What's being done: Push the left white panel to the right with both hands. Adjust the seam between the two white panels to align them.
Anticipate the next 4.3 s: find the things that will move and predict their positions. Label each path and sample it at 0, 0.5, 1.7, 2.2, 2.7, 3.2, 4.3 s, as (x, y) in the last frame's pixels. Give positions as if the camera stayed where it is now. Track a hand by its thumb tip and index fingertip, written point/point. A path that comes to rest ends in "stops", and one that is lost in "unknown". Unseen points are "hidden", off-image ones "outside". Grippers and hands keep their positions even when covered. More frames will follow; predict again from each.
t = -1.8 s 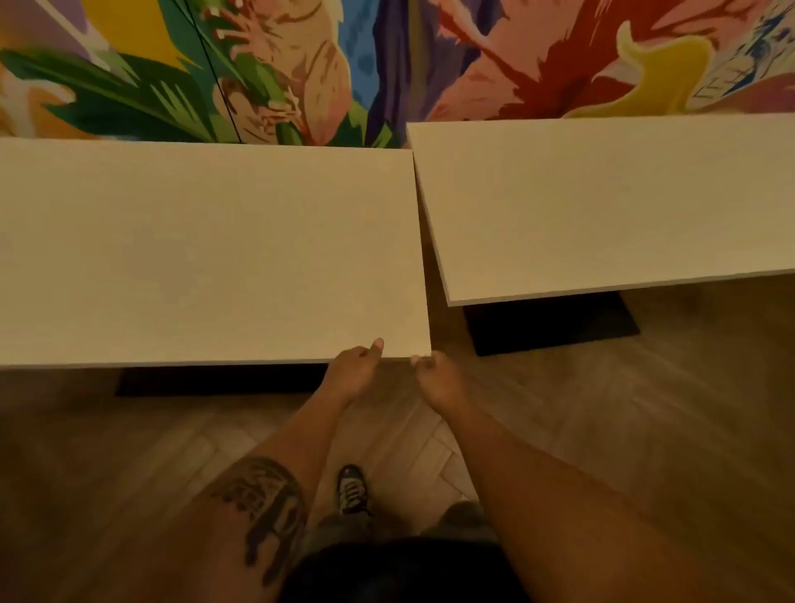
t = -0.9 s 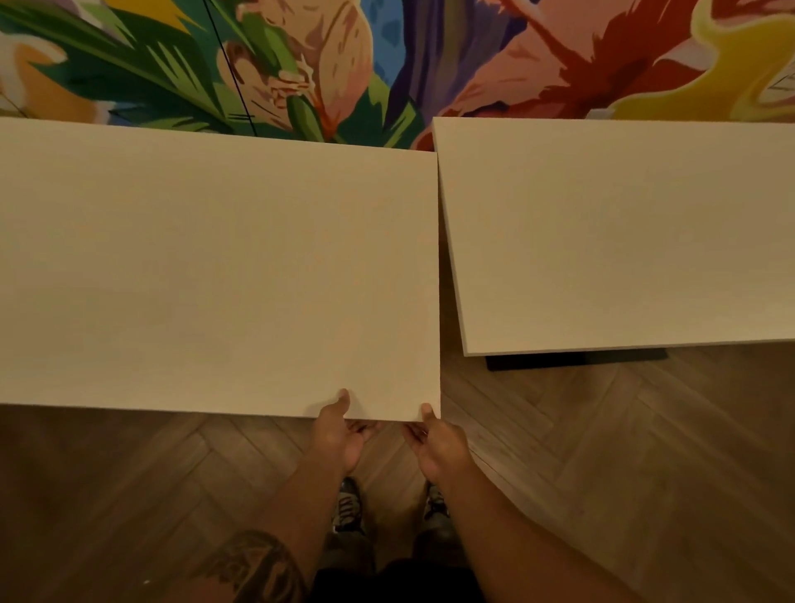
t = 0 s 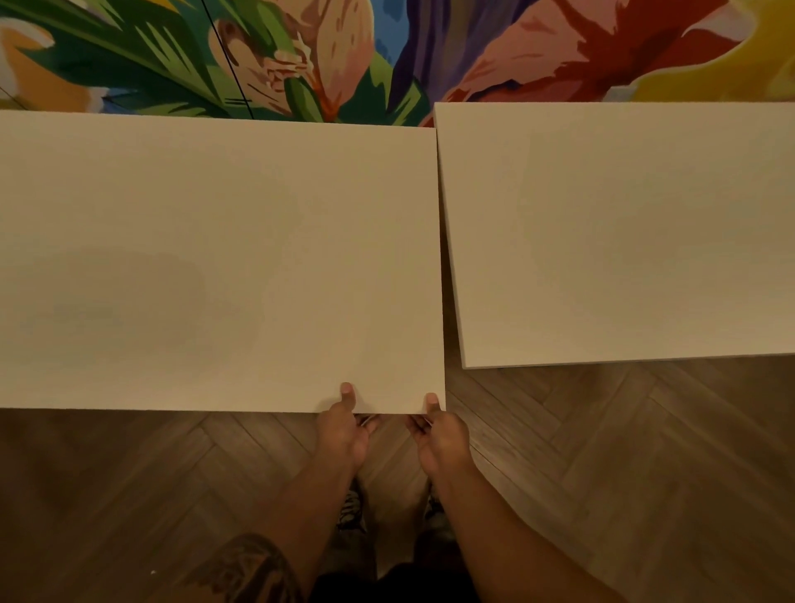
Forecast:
white rectangular table panel: (216, 265) (233, 238) (228, 247) (232, 249) (249, 243) (255, 245) (276, 239)
white rectangular table panel: (630, 231) (630, 231) (630, 231) (650, 232) (658, 231) (655, 233) (652, 238)
left hand: (350, 386)/(363, 393) (373, 345)/(380, 352) (373, 354)/(379, 359) (398, 362)/(397, 368) (402, 356)/(404, 362) (455, 356)/(454, 371) (488, 366)/(480, 369)
right hand: (424, 401)/(418, 403) (441, 357)/(439, 356) (448, 354)/(439, 359) (489, 347)/(480, 355) (486, 344)/(473, 352) (507, 341)/(493, 346) (509, 361)/(497, 363)

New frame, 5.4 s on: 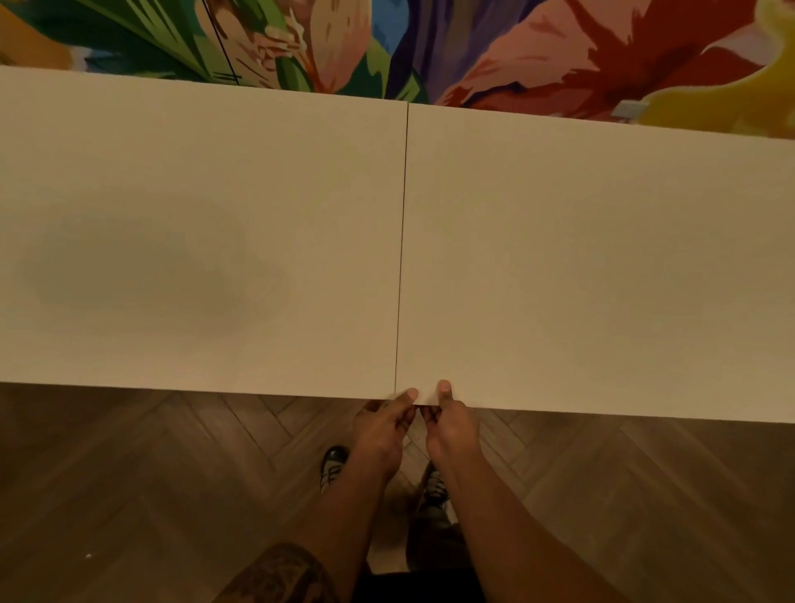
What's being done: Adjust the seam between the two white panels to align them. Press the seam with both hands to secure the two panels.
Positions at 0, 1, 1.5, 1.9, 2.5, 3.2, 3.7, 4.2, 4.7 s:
white rectangular table panel: (199, 237) (179, 242) (176, 244) (170, 244) (179, 239) stops
left hand: (416, 397)/(407, 396) (347, 368)/(360, 373) (347, 372)/(356, 381) (306, 366)/(324, 371) (309, 363)/(328, 374) (310, 358)/(329, 365) (309, 366)/(329, 374) stops
right hand: (438, 385)/(432, 385) (381, 374)/(375, 376) (382, 381)/(383, 379) (365, 382)/(362, 386) (366, 378)/(362, 382) (371, 372)/(365, 376) (371, 381)/(374, 379) (373, 379)/(376, 378) (394, 377)/(389, 375)

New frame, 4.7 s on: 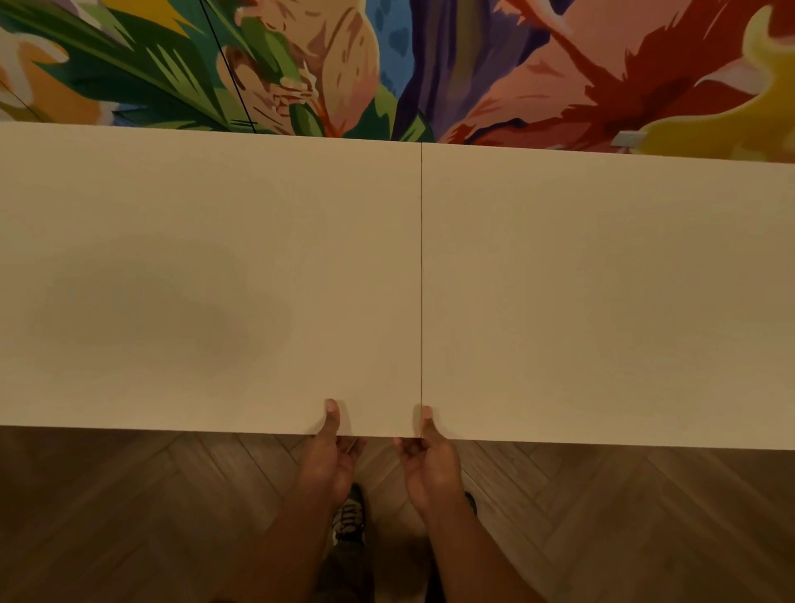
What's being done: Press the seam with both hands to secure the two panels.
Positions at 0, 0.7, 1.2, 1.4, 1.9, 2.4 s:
white rectangular table panel: (611, 298) (631, 305) (627, 304) (627, 304) (635, 304) (661, 309)
left hand: (336, 403)/(350, 405) (401, 413)/(408, 416) (406, 412)/(409, 417) (406, 412)/(410, 417) (397, 404)/(411, 414) (393, 402)/(409, 453)
right hand: (419, 412)/(412, 410) (448, 415)/(430, 415) (446, 412)/(426, 422) (445, 413)/(426, 422) (453, 407)/(434, 413) (452, 409)/(424, 456)

